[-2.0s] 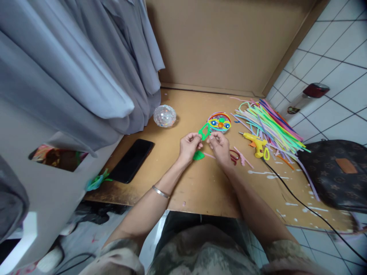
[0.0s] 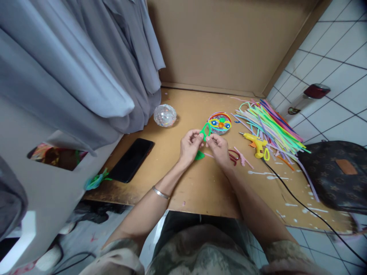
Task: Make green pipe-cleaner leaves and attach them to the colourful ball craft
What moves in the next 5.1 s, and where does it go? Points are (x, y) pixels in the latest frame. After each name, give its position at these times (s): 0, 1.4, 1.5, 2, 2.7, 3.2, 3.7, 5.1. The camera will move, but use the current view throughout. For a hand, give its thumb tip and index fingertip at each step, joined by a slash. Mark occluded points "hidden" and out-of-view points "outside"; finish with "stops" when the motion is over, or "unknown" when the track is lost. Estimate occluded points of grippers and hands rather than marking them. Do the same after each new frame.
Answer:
right hand: (206, 137)/(208, 145) (205, 139)/(206, 141) (205, 139)/(206, 142) (207, 139)/(207, 142) (205, 138)/(207, 138) stops

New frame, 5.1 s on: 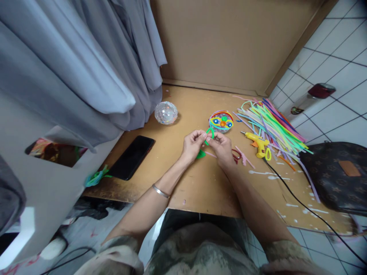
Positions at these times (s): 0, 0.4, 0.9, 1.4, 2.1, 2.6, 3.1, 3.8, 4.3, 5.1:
green pipe-cleaner leaf loop with long stem: (209, 134) (211, 135) (212, 134) (212, 135) (210, 136) (208, 135) (203, 133) (207, 128) (205, 127) (205, 132)
left hand: (208, 132)/(205, 138) (209, 132)/(205, 137) (213, 135)/(207, 136) (211, 134)/(206, 135) (209, 134)/(206, 138) (207, 131)/(203, 137) (202, 128)/(199, 135) (211, 134)/(206, 138) (208, 132)/(201, 139) (202, 136)/(199, 141)

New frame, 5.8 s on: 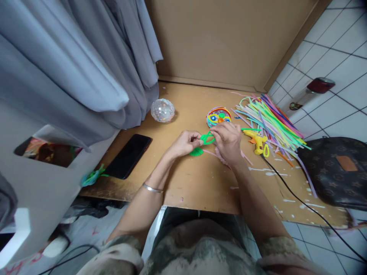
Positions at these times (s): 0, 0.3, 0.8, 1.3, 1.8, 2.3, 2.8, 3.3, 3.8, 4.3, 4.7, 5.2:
green pipe-cleaner leaf loop with long stem: (207, 139) (211, 140) (204, 125) (210, 129) (209, 131) (206, 133) (205, 131) (197, 129) (208, 141) (219, 148) (219, 146) (216, 144)
left hand: (204, 145)/(199, 146) (208, 146)/(202, 147) (206, 132)/(201, 136) (212, 136)/(205, 136) (208, 132)/(205, 137) (206, 130)/(202, 137) (209, 132)/(204, 139) (202, 126)/(196, 134) (212, 143)/(204, 148) (220, 152)/(213, 156) (221, 151)/(214, 155) (218, 148)/(210, 153)
right hand: (211, 130)/(208, 133) (213, 132)/(213, 132) (205, 134)/(202, 132) (208, 134)/(209, 139) (206, 137)/(209, 140) (206, 139)/(206, 142) (209, 138)/(207, 141) (208, 143)/(205, 143) (211, 140)/(210, 142) (219, 135)/(222, 138) (217, 136)/(224, 125) (225, 135)/(228, 116)

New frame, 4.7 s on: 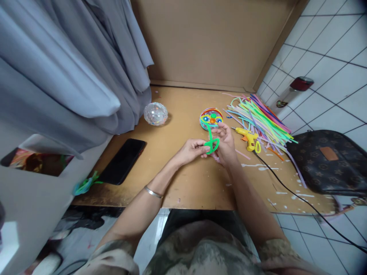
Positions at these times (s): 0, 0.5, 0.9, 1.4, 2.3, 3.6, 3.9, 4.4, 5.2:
green pipe-cleaner leaf loop with long stem: (212, 145) (208, 143) (207, 145) (204, 138) (203, 132) (201, 137) (199, 137) (198, 137) (197, 134)
left hand: (213, 149)/(208, 154) (210, 147)/(204, 152) (208, 148)/(201, 153) (205, 141)/(202, 145) (205, 135)/(199, 136) (201, 132)/(200, 138) (200, 130)/(198, 135) (198, 129)/(196, 137) (196, 127)/(194, 138)
right hand: (209, 135)/(215, 125) (217, 134)/(217, 115) (212, 136)/(203, 132) (210, 137)/(202, 140) (202, 137)/(202, 140) (199, 140)/(204, 144) (203, 136)/(204, 148) (199, 140)/(199, 144) (199, 140)/(200, 143)

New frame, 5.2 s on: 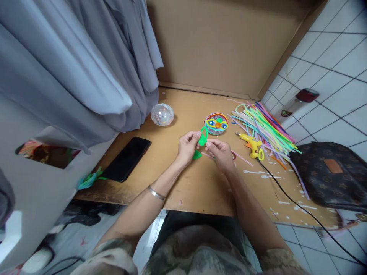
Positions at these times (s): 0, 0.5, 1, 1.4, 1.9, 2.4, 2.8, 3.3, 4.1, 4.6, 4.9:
green pipe-cleaner leaf loop with long stem: (203, 137) (204, 138) (204, 136) (202, 136) (197, 134) (209, 147) (214, 151) (214, 148) (207, 138) stops
left hand: (202, 131)/(200, 141) (203, 132)/(200, 141) (210, 138)/(205, 143) (209, 138)/(203, 142) (200, 135)/(195, 141) (210, 152)/(202, 155) (218, 158)/(211, 161) (218, 154)/(209, 156) (212, 145)/(204, 146) (212, 143)/(206, 145) (211, 143)/(207, 144)

